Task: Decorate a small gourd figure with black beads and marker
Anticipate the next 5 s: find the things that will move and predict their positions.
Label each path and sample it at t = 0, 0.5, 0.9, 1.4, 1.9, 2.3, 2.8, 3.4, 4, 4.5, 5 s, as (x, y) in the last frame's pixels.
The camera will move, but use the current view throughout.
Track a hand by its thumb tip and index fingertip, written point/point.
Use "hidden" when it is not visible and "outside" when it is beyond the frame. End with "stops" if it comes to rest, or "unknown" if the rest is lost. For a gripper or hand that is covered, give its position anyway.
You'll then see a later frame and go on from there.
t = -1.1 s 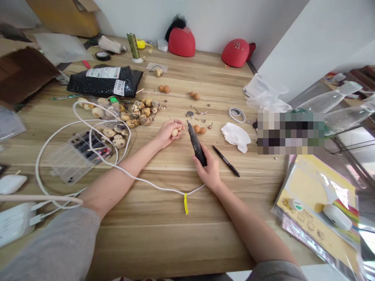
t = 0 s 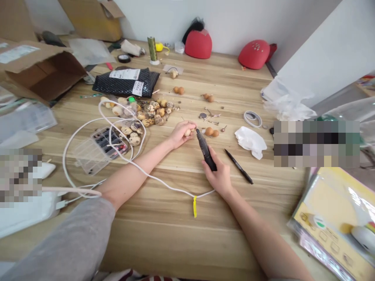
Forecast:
left hand: (196, 127)/(194, 126) (195, 128)/(194, 125) (195, 126)/(194, 124) (200, 130)/(195, 128) (197, 126)/(194, 126) (195, 125)/(194, 125) (194, 128)/(194, 126) (194, 130)/(194, 126) (198, 131)/(195, 128) (196, 120)/(195, 127) (194, 118)/(195, 127)

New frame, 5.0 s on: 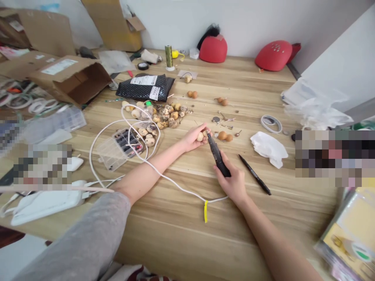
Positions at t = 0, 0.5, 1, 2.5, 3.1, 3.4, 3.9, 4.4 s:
left hand: (208, 122)/(209, 131) (207, 125)/(208, 130) (206, 125)/(207, 130) (211, 127)/(208, 130) (210, 126)/(207, 130) (212, 129)/(207, 131) (213, 130)/(206, 131) (211, 127)/(207, 130)

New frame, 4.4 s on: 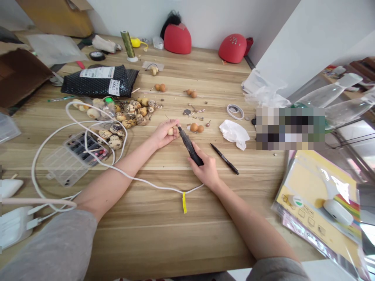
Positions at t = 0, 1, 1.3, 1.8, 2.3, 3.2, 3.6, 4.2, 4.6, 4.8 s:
left hand: (180, 121)/(177, 124) (183, 125)/(176, 127) (182, 125)/(176, 126) (179, 121)/(179, 124) (182, 123)/(178, 126) (181, 122)/(177, 124) (179, 121)/(179, 123) (176, 128)/(176, 124) (176, 127)/(175, 125) (179, 126)/(175, 126)

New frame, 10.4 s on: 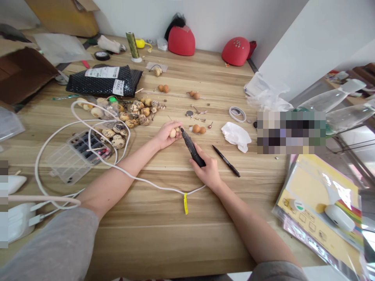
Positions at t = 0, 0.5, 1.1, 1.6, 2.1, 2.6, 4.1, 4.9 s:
small pale gourd: (174, 133) (174, 133) (174, 133) (174, 133) (174, 132) (174, 130) (179, 127) (185, 126)
left hand: (183, 124)/(178, 126) (183, 124)/(179, 126) (183, 124)/(179, 126) (183, 124)/(179, 126) (181, 123)/(178, 125) (178, 122)/(180, 124) (186, 127)/(185, 119) (187, 127)/(189, 121)
right hand: (192, 160)/(192, 143) (192, 160)/(192, 144) (192, 160)/(192, 144) (192, 160)/(192, 143) (192, 161)/(192, 144) (194, 158)/(199, 141) (195, 158)/(199, 143) (195, 159)/(200, 144)

